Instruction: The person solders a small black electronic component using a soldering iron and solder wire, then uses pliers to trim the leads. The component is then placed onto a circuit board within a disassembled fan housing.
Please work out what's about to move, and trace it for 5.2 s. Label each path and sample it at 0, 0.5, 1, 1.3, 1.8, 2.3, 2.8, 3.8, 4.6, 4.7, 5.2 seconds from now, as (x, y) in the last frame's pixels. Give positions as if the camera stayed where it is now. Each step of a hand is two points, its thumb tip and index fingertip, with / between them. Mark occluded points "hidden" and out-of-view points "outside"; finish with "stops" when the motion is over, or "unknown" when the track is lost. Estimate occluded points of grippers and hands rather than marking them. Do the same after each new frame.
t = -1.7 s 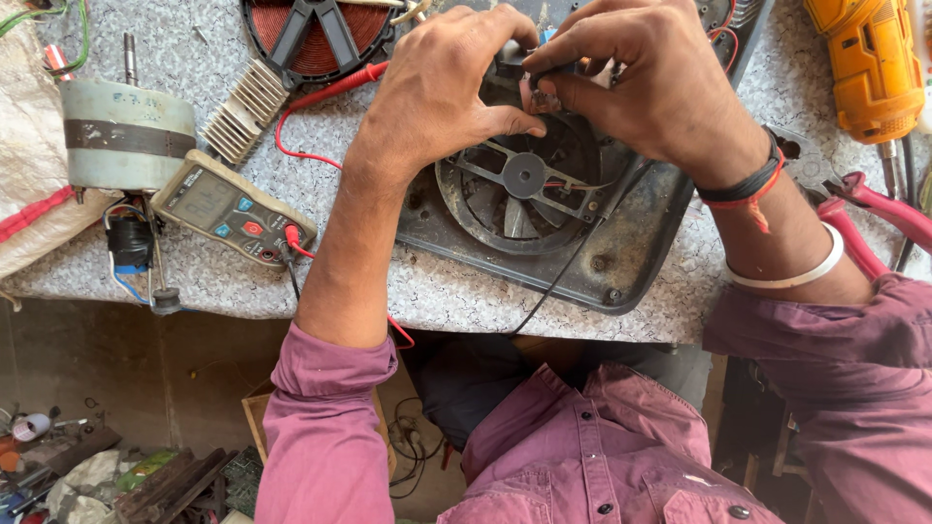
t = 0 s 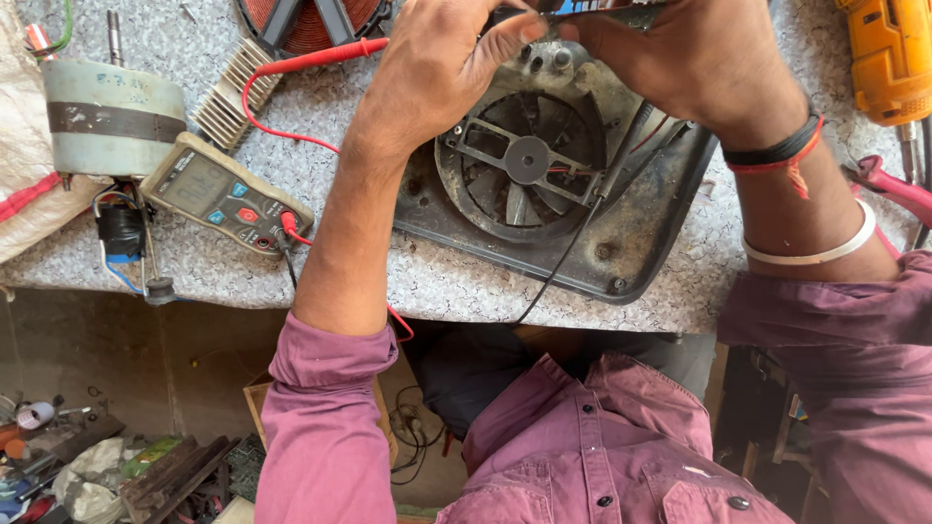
green circuit board: (585, 15) (574, 12) (569, 8) (575, 0) (576, 3) (580, 0) outside outside outside outside outside
left hand: (530, 39)/(519, 13) outside outside outside outside outside outside outside outside outside outside

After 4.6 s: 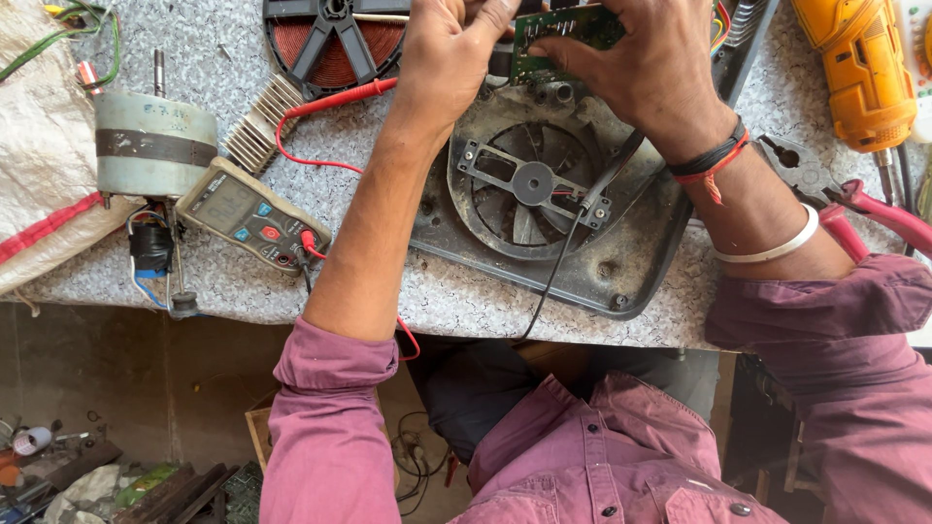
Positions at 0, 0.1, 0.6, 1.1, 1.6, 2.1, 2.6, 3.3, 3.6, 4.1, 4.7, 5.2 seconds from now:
green circuit board: (580, 36) (582, 35) (569, 38) (581, 26) (632, 33) (578, 50) (577, 55) (600, 47) (611, 50) (616, 47) (602, 47) (602, 39)
finned aluminium heat sink: (262, 125) (262, 125) (262, 125) (262, 125) (262, 125) (234, 116) (363, 50) outside outside outside outside outside
left hand: outside/(525, 23) outside/(513, 29) (529, 24)/outside outside outside (550, 1)/outside (550, 4)/outside (536, 31)/outside (537, 34)/outside (539, 31)/outside (532, 29)/outside (517, 20)/outside
right hand: (553, 56)/(568, 9) (551, 55)/(571, 9) (561, 54)/outside (564, 41)/outside (273, 91)/(231, 60) (261, 143)/(209, 89) outside outside outside outside outside outside

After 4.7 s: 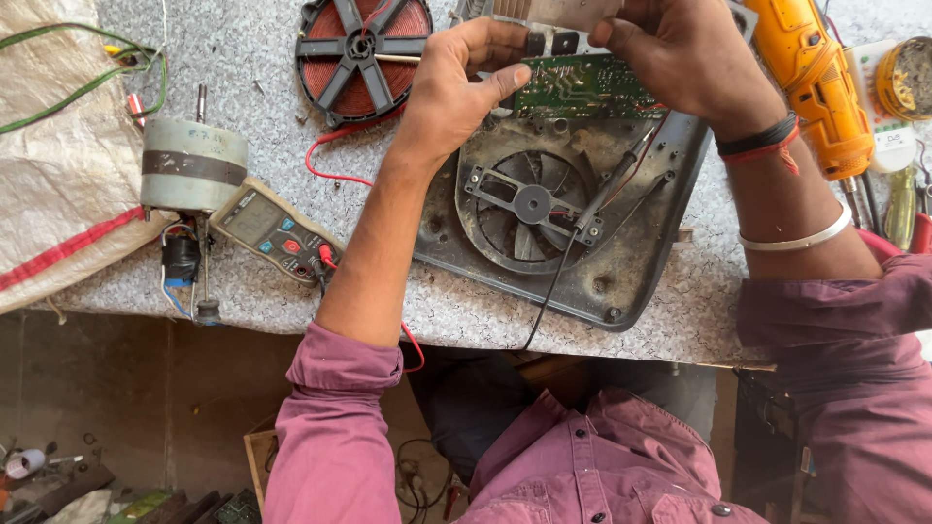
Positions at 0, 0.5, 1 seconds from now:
finned aluminium heat sink: (556, 10) (524, 30) (522, 38)
left hand: (528, 72)/(530, 42) (515, 64)/(492, 41) (518, 66)/(495, 8)
right hand: (595, 31)/(582, 20) (605, 23)/(604, 45) (597, 34)/(601, 51)

